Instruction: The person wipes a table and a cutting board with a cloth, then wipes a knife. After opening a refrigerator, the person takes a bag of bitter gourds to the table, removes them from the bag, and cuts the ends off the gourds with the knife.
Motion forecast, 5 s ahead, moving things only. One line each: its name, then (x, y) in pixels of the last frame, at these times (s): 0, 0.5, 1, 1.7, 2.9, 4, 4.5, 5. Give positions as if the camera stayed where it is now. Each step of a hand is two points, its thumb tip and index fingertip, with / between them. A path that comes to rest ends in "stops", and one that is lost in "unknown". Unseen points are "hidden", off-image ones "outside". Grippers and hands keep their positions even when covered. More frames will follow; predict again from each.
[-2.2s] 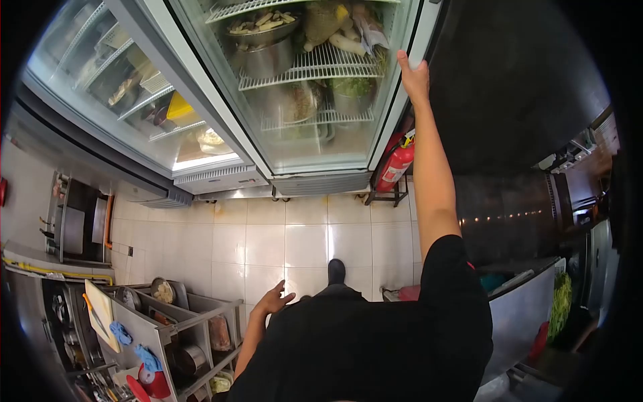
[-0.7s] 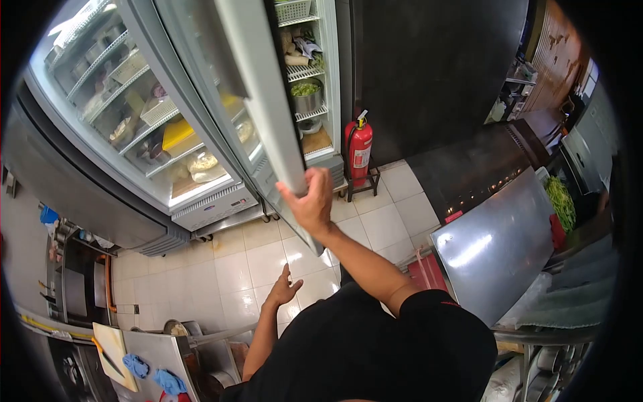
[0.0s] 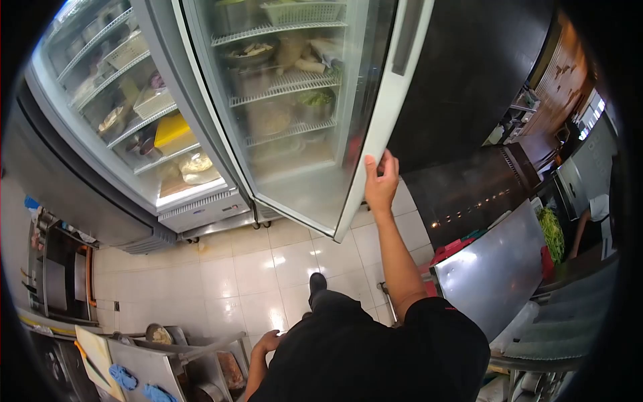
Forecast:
glass refrigerator door: (301, 106) (297, 68) (324, 142) (324, 142) (324, 142) (324, 142) (324, 142) hidden
left hand: (287, 334)/(278, 331) (302, 252)/(302, 255) (301, 275)/(298, 277) (310, 343)/(312, 334) outside unknown
right hand: (366, 158)/(379, 149) (359, 133)/(364, 126) (334, 314)/(337, 317) (295, 401)/(281, 394) outside unknown

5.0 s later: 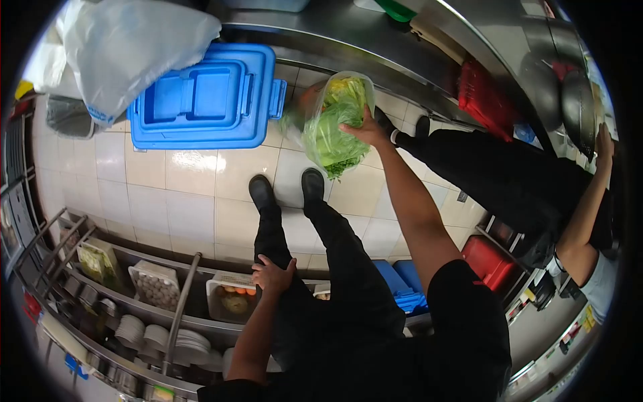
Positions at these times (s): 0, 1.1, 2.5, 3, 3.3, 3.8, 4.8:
knotted green bag of leafy vegetables: (337, 133) (342, 164) (317, 218) (285, 213) (288, 213) (296, 206) (362, 117)
green plastic bag of bitter gourds: hidden hidden hidden hidden (342, 135) (346, 140) (413, 207)
left hand: (295, 262)/(259, 256) (299, 264)/(269, 263) (313, 240)/(307, 225) (289, 236)/(282, 226) (292, 235)/(284, 226) (299, 229)/(291, 217) (355, 129)/(324, 99)
right hand: (340, 128)/(359, 111) (354, 165)/(362, 158) (320, 248)/(308, 222) (356, 142)/(355, 143) (335, 150)/(344, 150) (362, 125)/(359, 132) (444, 214)/(441, 221)

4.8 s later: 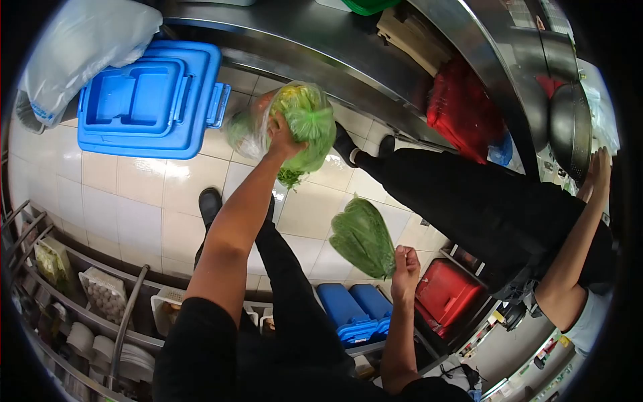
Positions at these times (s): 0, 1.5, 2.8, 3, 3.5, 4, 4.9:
knotted green bag of leafy vegetables: (306, 129) (301, 127) (300, 148) stops
green plastic bag of bitter gourds: (363, 237) (350, 233) (334, 294) (322, 296) (322, 303) (333, 332) (325, 288)
left hand: (305, 144)/(273, 109) (289, 136)/(283, 124) (203, 259)/(200, 257) (208, 260)/(209, 259) (202, 276)/(205, 282) (190, 284)/(200, 280) (138, 251)/(155, 257)
right hand: (400, 246)/(396, 253) (369, 253)/(369, 259) (337, 312)/(341, 310) (326, 314)/(332, 310) (323, 325)/(330, 317) (333, 350)/(342, 332) (313, 292)/(329, 280)

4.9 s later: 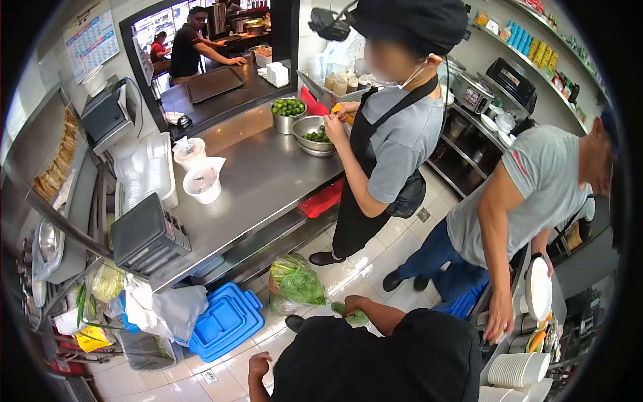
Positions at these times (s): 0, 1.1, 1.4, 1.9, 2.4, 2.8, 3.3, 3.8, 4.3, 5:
green plastic bag of bitter gourds: (350, 314) (329, 309) (331, 308) (332, 297) (227, 311) outside hidden hidden hidden hidden
left hand: (262, 361)/(271, 359) (235, 331)/(240, 333) (240, 323)/(245, 328) (250, 326)/(247, 321) (241, 331)/(261, 329) outside unknown
right hand: (342, 319)/(350, 309) (326, 300)/(336, 307) (321, 305)/(334, 307) (310, 296)/(321, 291) (236, 304)/(239, 303) outside unknown

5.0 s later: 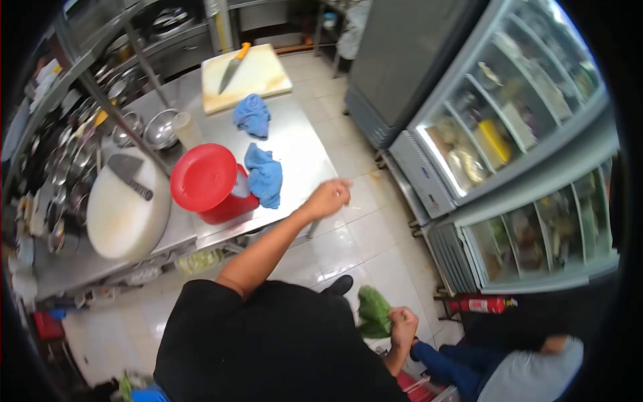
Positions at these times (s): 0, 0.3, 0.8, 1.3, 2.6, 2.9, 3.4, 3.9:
green plastic bag of bitter gourds: (374, 313) (427, 221) (406, 154) (374, 94) (271, 97) (281, 121) (300, 138) (297, 139)
blue cloth: (263, 175) (263, 175) (259, 182) (307, 188) (85, 235) stops
left hand: (345, 195)/(344, 204) (302, 136)/(288, 117) (283, 160)/(256, 154) (292, 198)/(283, 190) (79, 243)/(66, 254) (223, 238)/(208, 232) (331, 156)/(306, 155) (337, 145)/(306, 151)
right hand: (395, 313)/(392, 313) (438, 226)/(437, 228) (421, 143)/(418, 145) (382, 84)/(381, 86) (295, 58)/(296, 61) (316, 123)/(314, 123) (340, 159)/(330, 155) (258, 110)/(254, 105)

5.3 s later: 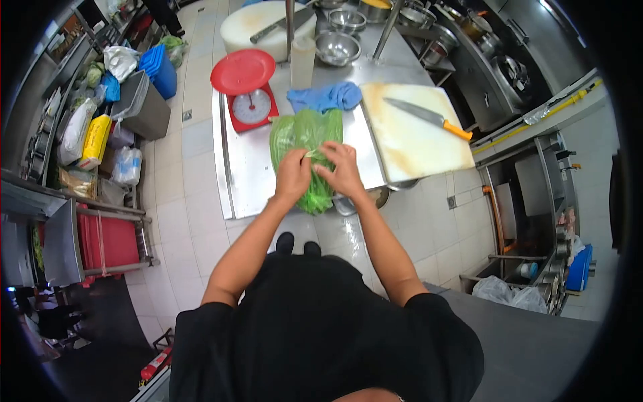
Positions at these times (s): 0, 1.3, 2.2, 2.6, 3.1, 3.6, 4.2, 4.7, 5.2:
green plastic bag of bitter gourds: (306, 151) (295, 167) (286, 158) (287, 161) (286, 165) (293, 163) (297, 161) (291, 158) (297, 154)
bitter gourd: hidden (315, 173) (303, 163) (307, 156) (419, 108) (417, 115) (361, 111) (353, 121) (353, 121)
bitter gourd: hidden (293, 163) (293, 163) (293, 163) (293, 163) (293, 163) (293, 163) (293, 163) (306, 151)
left hand: (310, 160)/(308, 154) (249, 207)/(246, 199) (256, 212)/(257, 193) (258, 214)/(257, 190) (264, 210)/(258, 192) (277, 212)/(271, 196) (276, 213)/(272, 200) (275, 214)/(275, 198) (268, 208)/(268, 192)
right hand: (319, 165)/(322, 151) (349, 137)/(357, 131) (284, 202)/(272, 197) (288, 201)/(276, 180) (435, 81)/(440, 78) (455, 130)/(442, 128) (391, 134)/(372, 126) (283, 180)/(286, 171) (299, 180)/(296, 163)

